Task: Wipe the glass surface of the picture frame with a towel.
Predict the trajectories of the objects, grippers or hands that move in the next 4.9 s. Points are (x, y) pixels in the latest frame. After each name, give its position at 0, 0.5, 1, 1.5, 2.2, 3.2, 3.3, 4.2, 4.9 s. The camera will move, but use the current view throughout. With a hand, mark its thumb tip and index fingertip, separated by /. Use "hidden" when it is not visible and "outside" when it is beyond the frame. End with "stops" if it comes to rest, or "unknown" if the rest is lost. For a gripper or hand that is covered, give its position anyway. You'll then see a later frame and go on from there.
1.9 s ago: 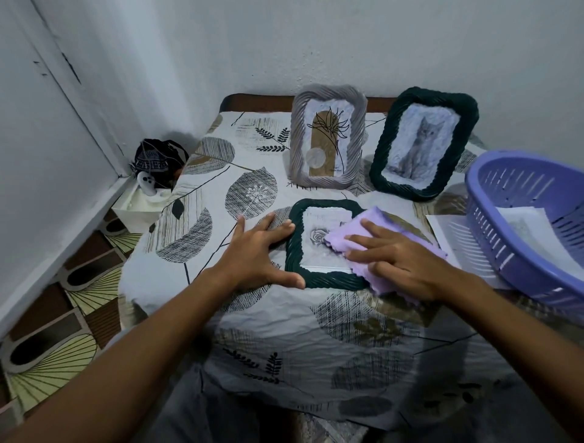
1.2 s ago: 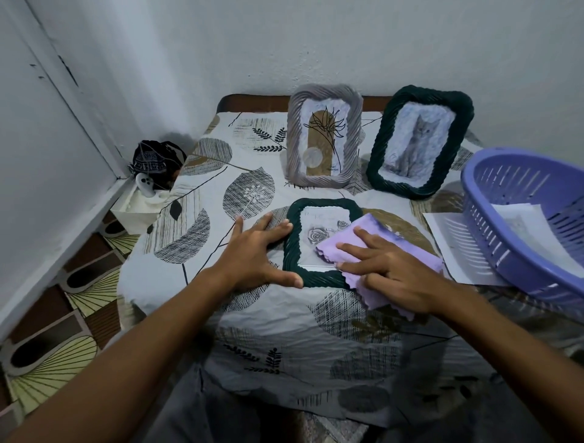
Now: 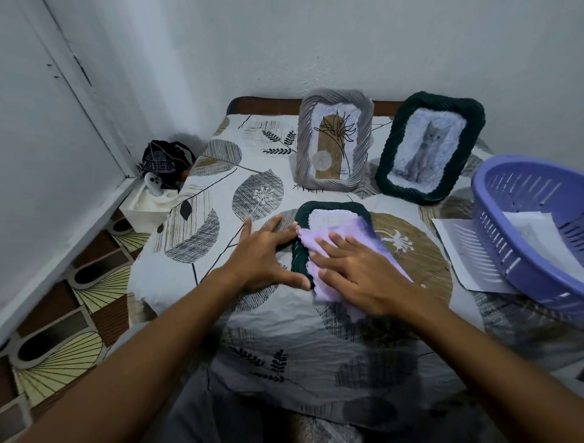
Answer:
lilac cleaning cloth: (347, 256) (361, 230) (361, 257) (385, 265) (380, 287) (362, 260) (362, 258) (377, 225) (213, 231)
left hand: (312, 287)/(300, 223) (311, 286)/(301, 223) (313, 290)/(301, 222) (314, 286)/(301, 222) (313, 287)/(301, 222) (311, 285)/(300, 222) (311, 287)/(300, 223) (300, 219)/(291, 206) (196, 206)/(197, 213)
right hand: (321, 268)/(307, 250) (331, 229)/(334, 220) (337, 287)/(320, 257) (334, 313)/(339, 249) (336, 260)/(342, 257) (346, 229)/(338, 208) (351, 229)/(350, 203) (382, 202)/(372, 188) (245, 222)/(254, 219)

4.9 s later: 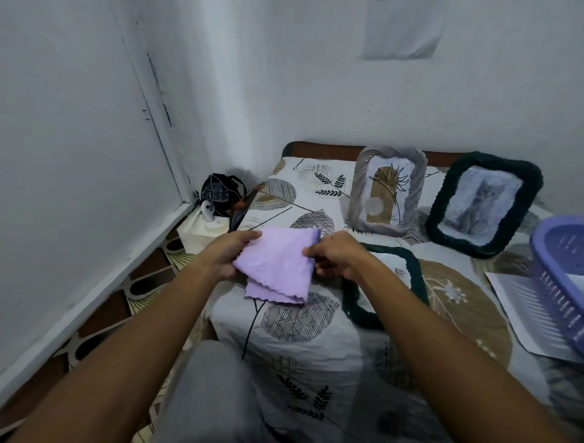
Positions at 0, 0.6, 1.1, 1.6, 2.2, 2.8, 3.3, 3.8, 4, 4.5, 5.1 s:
green picture frame with rose drawing: (385, 287) (385, 287) (386, 284) (398, 246) (370, 226) (289, 177) (291, 185) (292, 189) stops
left hand: (262, 238)/(264, 245) (309, 224)/(302, 226) (373, 245)/(348, 236) (353, 235)/(362, 239) (334, 207)/(356, 211) (262, 167)/(281, 168) (267, 174)/(282, 176) (268, 179)/(284, 181) (269, 178)/(285, 179) (271, 178)/(287, 179) (271, 179)/(283, 183)
right hand: (303, 256)/(313, 255) (392, 249)/(394, 254) (419, 279)/(419, 269) (437, 251)/(442, 234) (414, 225)/(416, 206) (325, 212)/(322, 188) (324, 222)/(317, 193) (326, 227)/(319, 197) (326, 226)/(320, 197) (328, 227)/(324, 199) (327, 228)/(326, 198)

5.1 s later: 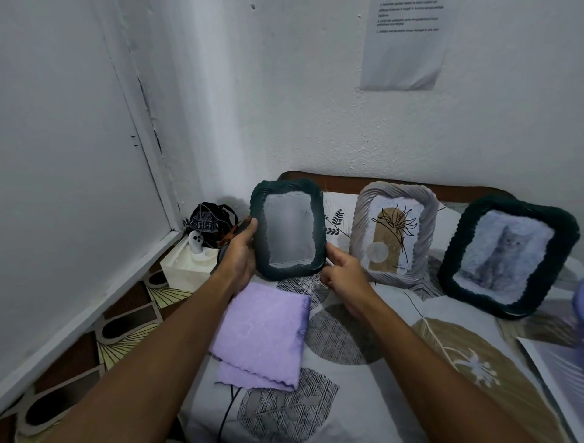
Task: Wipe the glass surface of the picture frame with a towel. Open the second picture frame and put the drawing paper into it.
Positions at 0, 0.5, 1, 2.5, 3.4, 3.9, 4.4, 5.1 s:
gray picture frame: (392, 234) (392, 234) (404, 234) (443, 343) (394, 358) (389, 357) (388, 354) (386, 351)
brown cardboard frame backing: hidden hidden hidden (436, 331) (390, 350) (385, 351) (384, 349) (382, 345)
left hand: (259, 220)/(274, 223) (275, 194)/(276, 186) (374, 216)/(354, 211) (397, 266)/(391, 271) (351, 295)/(353, 310) (351, 295)/(338, 310) (361, 292)/(345, 303) (352, 296)/(346, 303)
right hand: (323, 279)/(322, 241) (410, 247)/(410, 230) (422, 252)/(419, 237) (454, 280)/(455, 265) (440, 344)/(438, 354) (432, 325)/(439, 345) (410, 299)/(422, 313) (419, 302)/(418, 311)

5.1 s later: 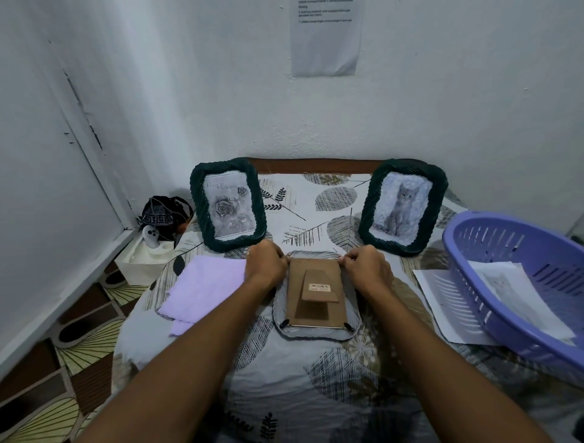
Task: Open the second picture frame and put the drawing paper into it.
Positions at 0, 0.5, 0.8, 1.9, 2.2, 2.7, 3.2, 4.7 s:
gray picture frame: (317, 294) (316, 297) (314, 299) (314, 300) (316, 299) (312, 299) (299, 306) (299, 306)
brown cardboard frame backing: (316, 292) (316, 293) (314, 295) (314, 295) (314, 294) (311, 294) (295, 298) (303, 274)
left hand: (288, 256)/(284, 262) (311, 281)/(289, 266) (311, 310)/(282, 279) (276, 315)/(264, 277) (280, 302)/(264, 274) (265, 233)/(275, 253) (263, 235)/(270, 256) (279, 261)/(280, 259)
right hand: (342, 253)/(343, 261) (320, 279)/(345, 288) (320, 303)/(346, 309) (353, 313)/(353, 312) (353, 305)/(349, 307) (352, 253)/(348, 274) (333, 266)/(326, 273) (312, 275)/(328, 265)

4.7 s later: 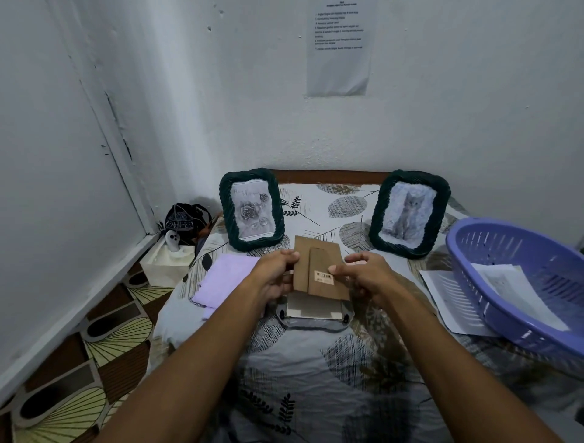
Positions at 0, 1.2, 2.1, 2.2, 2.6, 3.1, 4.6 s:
brown cardboard frame backing: (319, 269) (381, 288) (381, 294) stops
botanical print card: (314, 306) (324, 274) (327, 281) (326, 282) (324, 282) (351, 251) hidden
left hand: (298, 257)/(299, 255) (359, 313)/(342, 277) (347, 284)/(326, 254) (345, 284)/(324, 252) (337, 284)/(315, 245) (338, 241)/(337, 241) (434, 259)/(427, 276)
right hand: (327, 270)/(342, 262) (387, 291)/(395, 265) (361, 274)/(356, 275) (349, 267)/(354, 275) (340, 264)/(347, 265) (375, 228)/(377, 233) (455, 263)/(460, 266)

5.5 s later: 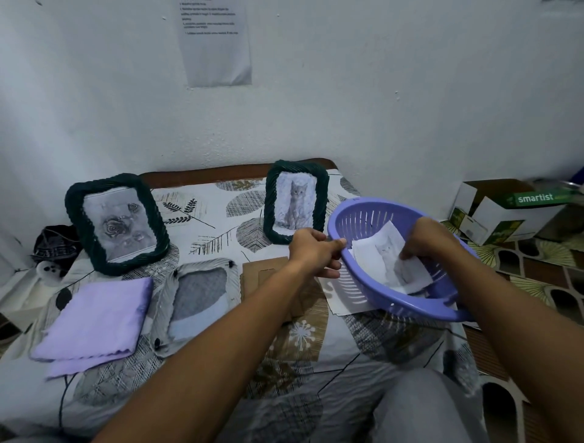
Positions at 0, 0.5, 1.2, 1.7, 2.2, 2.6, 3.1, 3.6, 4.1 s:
white paper with pencil drawing: (391, 260) (384, 216) (280, 224) (195, 294) (195, 302) stops
left hand: (343, 240)/(328, 239) (369, 191)/(375, 205) (260, 207)/(264, 202) (179, 282)/(176, 254) (180, 328)/(185, 291) (175, 330)/(180, 293) (177, 331)/(177, 292) (177, 332)/(183, 284) (177, 334)/(187, 283)
right hand: (399, 261)/(414, 249) (384, 211)/(396, 213) (308, 206)/(313, 189) (226, 284)/(227, 277) (219, 289)/(227, 270) (213, 321)/(214, 284) stops

